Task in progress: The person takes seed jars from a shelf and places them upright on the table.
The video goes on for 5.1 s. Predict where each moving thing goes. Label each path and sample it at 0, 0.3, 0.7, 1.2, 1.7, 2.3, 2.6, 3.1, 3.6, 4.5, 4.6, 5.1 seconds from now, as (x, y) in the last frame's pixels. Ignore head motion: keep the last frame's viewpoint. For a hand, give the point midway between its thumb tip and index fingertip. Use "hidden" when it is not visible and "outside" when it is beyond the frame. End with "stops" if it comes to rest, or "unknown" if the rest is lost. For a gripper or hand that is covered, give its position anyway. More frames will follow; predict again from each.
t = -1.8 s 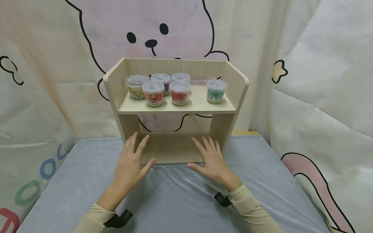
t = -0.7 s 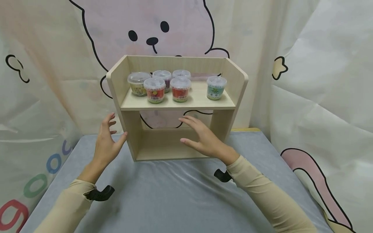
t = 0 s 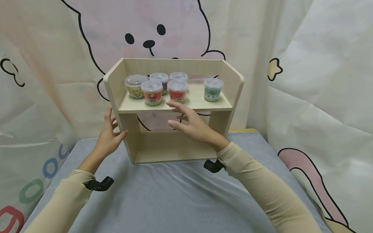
seed jar with red label: (152, 93) (152, 93) (152, 93) (151, 93) (149, 95) (146, 96) (146, 100) (150, 108) (152, 132) (150, 155) (149, 155) (142, 166)
right hand: (170, 112) (167, 99) (161, 88) (155, 83) (151, 87) (149, 89) (150, 92) (155, 100) (157, 127) (152, 153) (151, 155) (144, 166)

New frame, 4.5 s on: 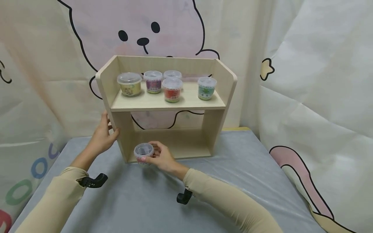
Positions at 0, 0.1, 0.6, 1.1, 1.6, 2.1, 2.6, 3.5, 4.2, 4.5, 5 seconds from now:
seed jar with red label: (144, 153) (143, 154) (136, 164) (132, 173) stops
right hand: (146, 152) (145, 153) (138, 164) (134, 172) (135, 173) (140, 171) (147, 160) (165, 128) (183, 95) (186, 87) (183, 79)

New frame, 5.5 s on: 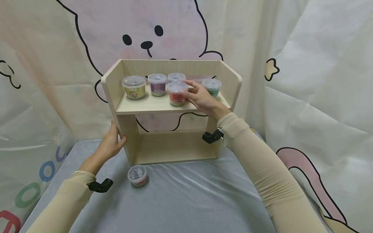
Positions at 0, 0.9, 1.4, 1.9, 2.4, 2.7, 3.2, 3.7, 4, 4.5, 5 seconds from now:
seed jar with red label: (177, 94) (176, 96) (173, 106) (171, 123) (169, 135) (167, 142) (162, 155) (158, 166) (157, 170) (157, 172) (157, 173)
right hand: (183, 85) (181, 87) (178, 97) (175, 117) (174, 130) (170, 137) (165, 152) (161, 163) (160, 168) (160, 171) (161, 172)

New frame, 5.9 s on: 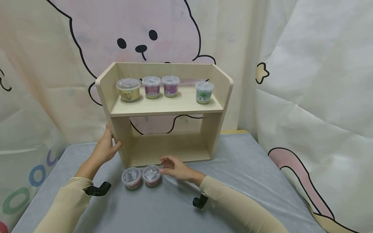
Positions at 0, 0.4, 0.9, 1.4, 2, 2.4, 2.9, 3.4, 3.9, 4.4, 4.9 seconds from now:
right hand: (162, 166) (164, 161) (171, 150) (181, 134) (198, 109) (210, 97) (214, 85) (209, 82) (207, 85) (206, 86) (204, 86)

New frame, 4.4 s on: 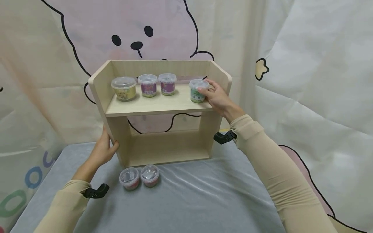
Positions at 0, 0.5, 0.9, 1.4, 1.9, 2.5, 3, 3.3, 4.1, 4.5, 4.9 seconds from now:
seed jar with teal label: (199, 91) (197, 91) (195, 92) (190, 98) (185, 104) (181, 117) (177, 129) (176, 133) (173, 150) (171, 157) (169, 166)
right hand: (204, 83) (202, 84) (199, 85) (195, 91) (190, 97) (186, 112) (182, 126) (181, 131) (177, 148) (175, 155) (173, 163)

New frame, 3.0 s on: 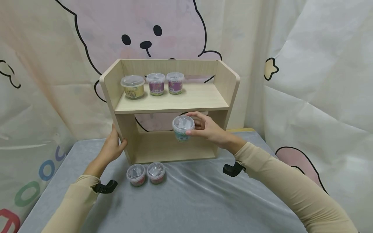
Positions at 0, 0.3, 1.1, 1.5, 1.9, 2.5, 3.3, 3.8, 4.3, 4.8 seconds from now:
seed jar with teal label: (184, 127) (182, 132) (179, 148) (176, 155) (174, 163) (174, 170) stops
right hand: (188, 125) (187, 129) (183, 146) (181, 153) (179, 162) (178, 168) (178, 169) (179, 164) (183, 153) (179, 139)

